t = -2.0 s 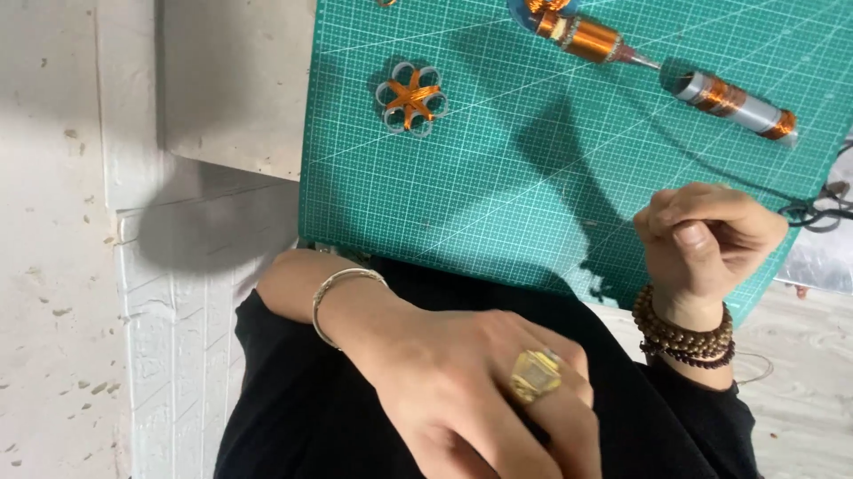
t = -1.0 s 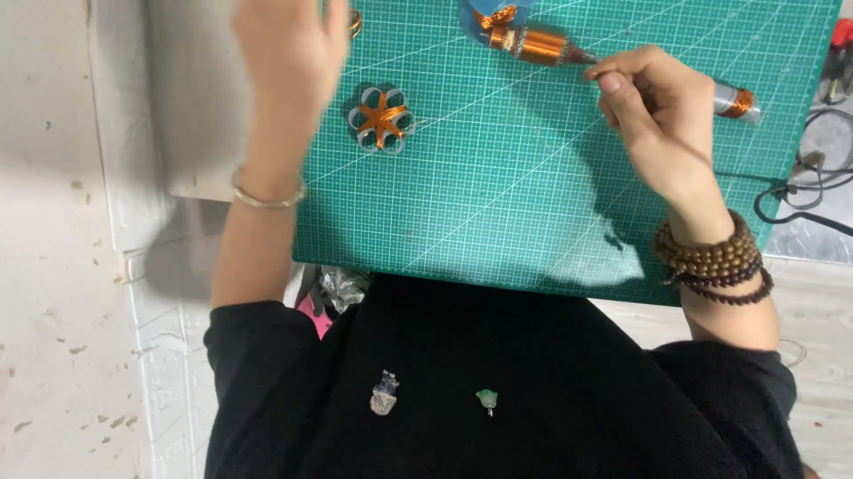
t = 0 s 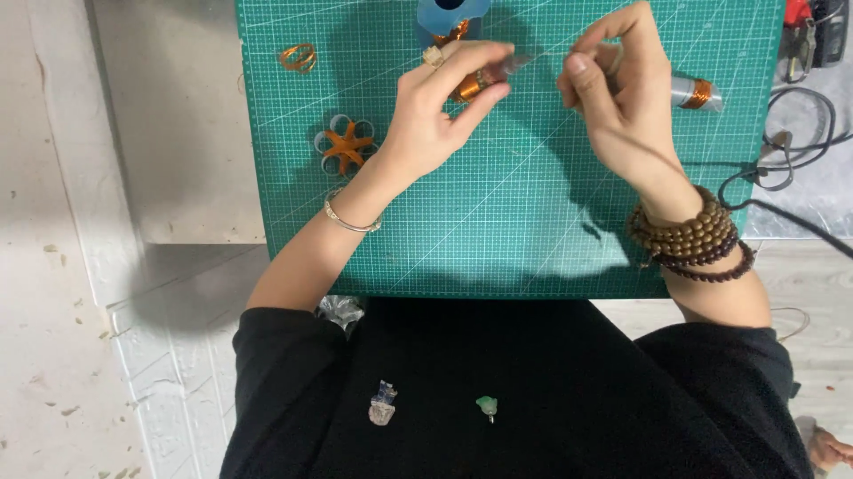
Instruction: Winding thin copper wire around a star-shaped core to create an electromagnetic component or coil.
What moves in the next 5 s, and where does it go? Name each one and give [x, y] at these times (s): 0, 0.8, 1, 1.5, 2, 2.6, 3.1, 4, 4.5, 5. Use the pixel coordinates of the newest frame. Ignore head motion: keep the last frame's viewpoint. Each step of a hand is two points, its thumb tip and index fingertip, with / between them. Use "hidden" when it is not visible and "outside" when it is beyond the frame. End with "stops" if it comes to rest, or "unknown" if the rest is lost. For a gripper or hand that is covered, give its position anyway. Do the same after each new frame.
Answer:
copper-wound cylinder with metal shaft: [480, 77] [473, 75] [472, 75] [485, 69] [490, 70] [491, 69] [489, 69] [462, 82] stops
thin copper wire strand: hidden [524, 32] [503, 53] [499, 53] [504, 59] [503, 55] [495, 58] [493, 73] [494, 76] [503, 86]
left hand: [506, 86]/[505, 46] [491, 78]/[477, 30] [492, 79]/[481, 32] [485, 75]/[485, 47] [491, 80]/[489, 50] [489, 69]/[489, 45] [485, 74]/[486, 48] [480, 84]/[479, 67] [468, 79]/[481, 66] [468, 83]/[480, 73]
right hand: [572, 48]/[582, 50] [538, 23]/[535, 33] [510, 44]/[508, 60] [497, 63]/[498, 54] [478, 77]/[503, 65] [500, 66]/[509, 58] [497, 59]/[510, 63] [494, 72]/[503, 65] [492, 85]/[497, 79] [492, 90]/[494, 84]

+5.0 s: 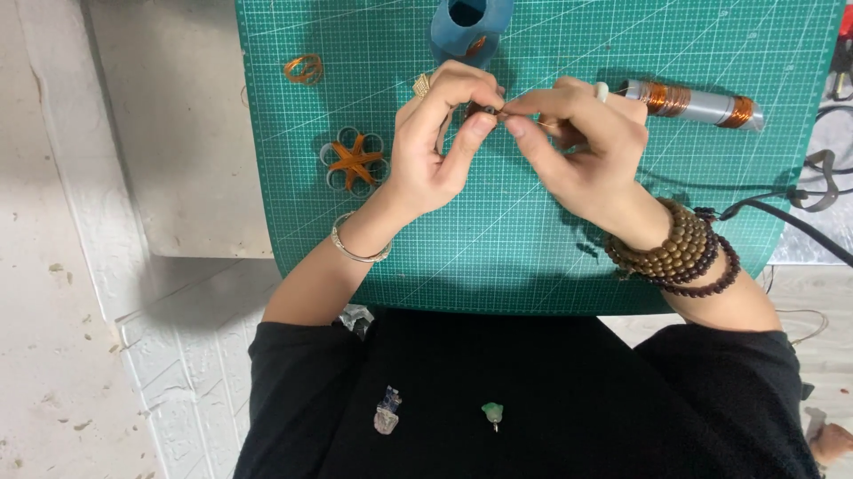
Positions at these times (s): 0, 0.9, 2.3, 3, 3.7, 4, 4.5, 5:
copper-wound cylinder with metal shaft: [480, 110] [479, 111] [495, 124] [490, 124] [491, 125] [490, 128] [485, 127] [490, 119]
thin copper wire strand: [522, 118] [505, 107] [529, 127] [528, 119] [523, 122] [518, 124] [523, 116] [528, 108]
left hand: [484, 118]/[497, 104] [488, 119]/[498, 103] [510, 132]/[517, 119] [508, 133]/[519, 121] [519, 136]/[521, 110] [520, 138]/[524, 104] [517, 133]/[508, 128] [500, 114]/[498, 122]
right hand: [510, 121]/[512, 112] [510, 111]/[515, 107] [531, 114]/[529, 135] [546, 106]/[545, 130] [522, 107]/[530, 109] [516, 112]/[520, 102] [521, 104]/[545, 105] [516, 107]/[523, 101]

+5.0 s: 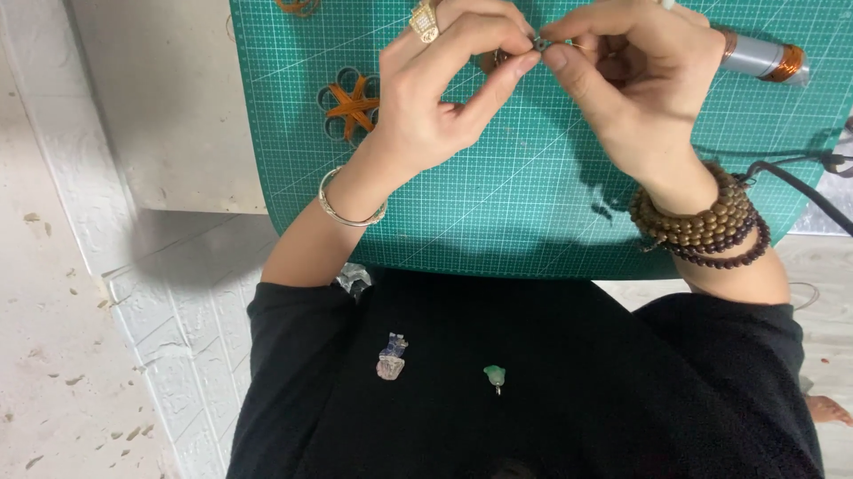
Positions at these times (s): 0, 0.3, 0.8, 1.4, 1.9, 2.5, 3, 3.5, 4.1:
copper-wound cylinder with metal shaft: [517, 51] [510, 54] [529, 53] [522, 58] [501, 58] [515, 64] [510, 66] [521, 66] [513, 69]
thin copper wire strand: [560, 41] hidden hidden hidden [538, 48] [580, 58] [570, 59] [570, 65] [539, 60]
left hand: [530, 45]/[526, 56] [519, 48]/[522, 61] [524, 59]/[517, 64] [529, 53]/[531, 39] [525, 43]/[527, 41] [526, 57]/[531, 49] [521, 57]/[520, 54] [515, 57]/[523, 46] [527, 74]/[529, 52]
right hand: [543, 42]/[551, 36] [542, 40]/[546, 43] [541, 52]/[546, 59] [547, 51]/[553, 51] [543, 58]/[544, 53] [542, 59]/[543, 59] [544, 53]/[536, 64] [540, 59]/[537, 54] [543, 75]/[553, 59]

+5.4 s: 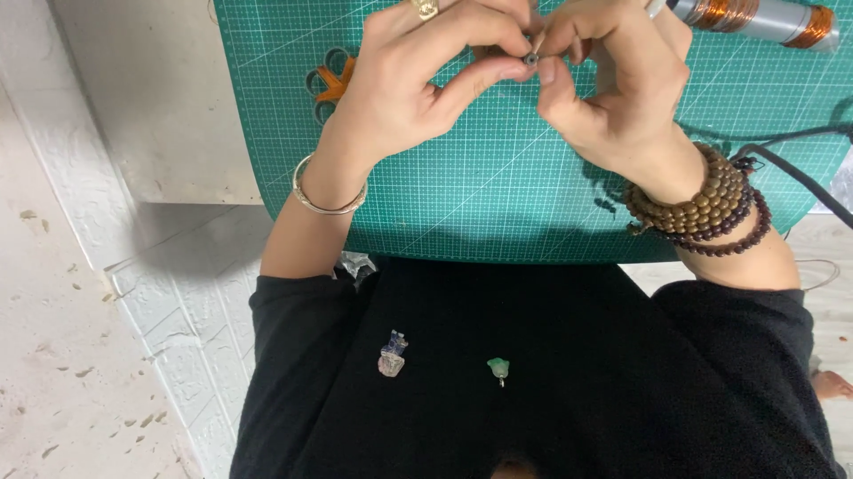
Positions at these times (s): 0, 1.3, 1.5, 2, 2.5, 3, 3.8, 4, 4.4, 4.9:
copper-wound cylinder with metal shaft: [509, 56] [507, 65] [510, 58] [516, 40] [513, 45] [529, 38] [524, 50] [516, 57] [512, 59] [509, 39]
thin copper wire strand: [536, 43] hidden hidden hidden [547, 40] [535, 45] [531, 47] [527, 47] [488, 31] [512, 40]
left hand: [526, 63]/[520, 49] [518, 47]/[512, 52] [504, 31]/[502, 37] [518, 36]/[516, 13] [517, 39]/[520, 33] [520, 41]/[521, 36] [511, 46]/[517, 48] [503, 43]/[509, 48] [504, 34]/[503, 36] [473, 69]/[478, 52]
right hand: [547, 48]/[552, 55] [550, 74]/[557, 59] [518, 71]/[543, 46] [520, 38]/[540, 25] [518, 53]/[540, 32] [548, 25]/[557, 39] [552, 23]/[553, 42] [548, 30]/[556, 50] [542, 39]/[546, 52] [559, 12]/[555, 31]

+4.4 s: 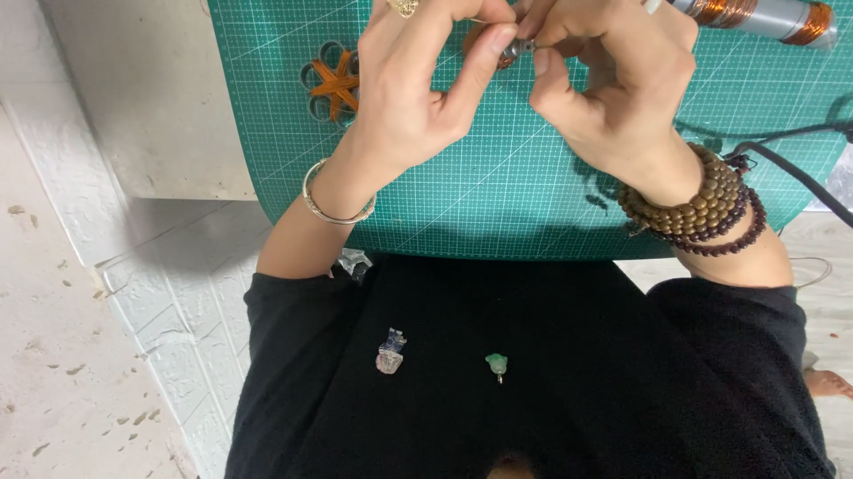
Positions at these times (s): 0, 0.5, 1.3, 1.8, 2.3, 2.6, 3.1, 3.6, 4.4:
copper-wound cylinder with metal shaft: [509, 52] [506, 30] [499, 42] [491, 32] [491, 30] [482, 26] [481, 30] [488, 35] [485, 40]
thin copper wire strand: [485, 23] [509, 32] hidden hidden [516, 15] [511, 30] [527, 47] stops
left hand: [502, 26]/[500, 28] [469, 61]/[475, 44] [525, 38]/[530, 22] [506, 32]/[520, 19] [492, 23]/[502, 9] [488, 23]/[493, 11] [496, 26]/[498, 11] [512, 43]/[507, 10] [512, 45]/[504, 23]
right hand: [540, 31]/[544, 45] [557, 3]/[554, 23] [537, 17]/[544, 39] [557, 28]/outside [528, 28]/[522, 26] [520, 39]/[516, 27] [522, 62]/[517, 22] [533, 49]/[522, 29] [540, 48]/[531, 36]

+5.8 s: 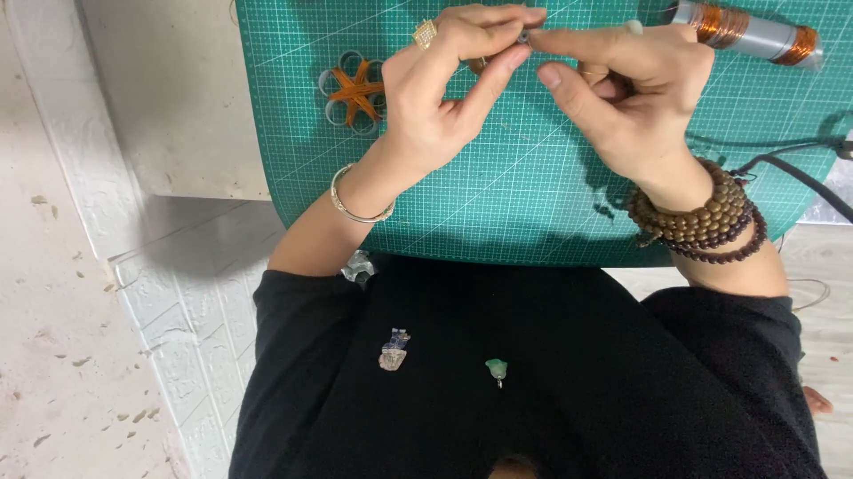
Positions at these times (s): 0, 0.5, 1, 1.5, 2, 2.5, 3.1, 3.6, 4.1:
copper-wound cylinder with metal shaft: [493, 55] [520, 58] [498, 43] [470, 49] [524, 72] [510, 80] [478, 64] [484, 49] [492, 64]
thin copper wire strand: hidden hidden [529, 32] [530, 67] hidden hidden [550, 48] hidden hidden
left hand: [524, 54]/[516, 39] [533, 65]/[526, 51] [508, 34]/[504, 25] [509, 30]/[509, 18] [562, 74]/[560, 66] [555, 81]/[553, 72] [523, 52]/[527, 42] [517, 47]/[533, 23] [529, 68]/[522, 41]
right hand: [546, 67]/[538, 38] [549, 56]/[546, 43] [550, 55]/[548, 41] [540, 84]/[540, 62] [573, 37]/[566, 46] [583, 7]/[620, 58] [568, 40]/[575, 49] unknown

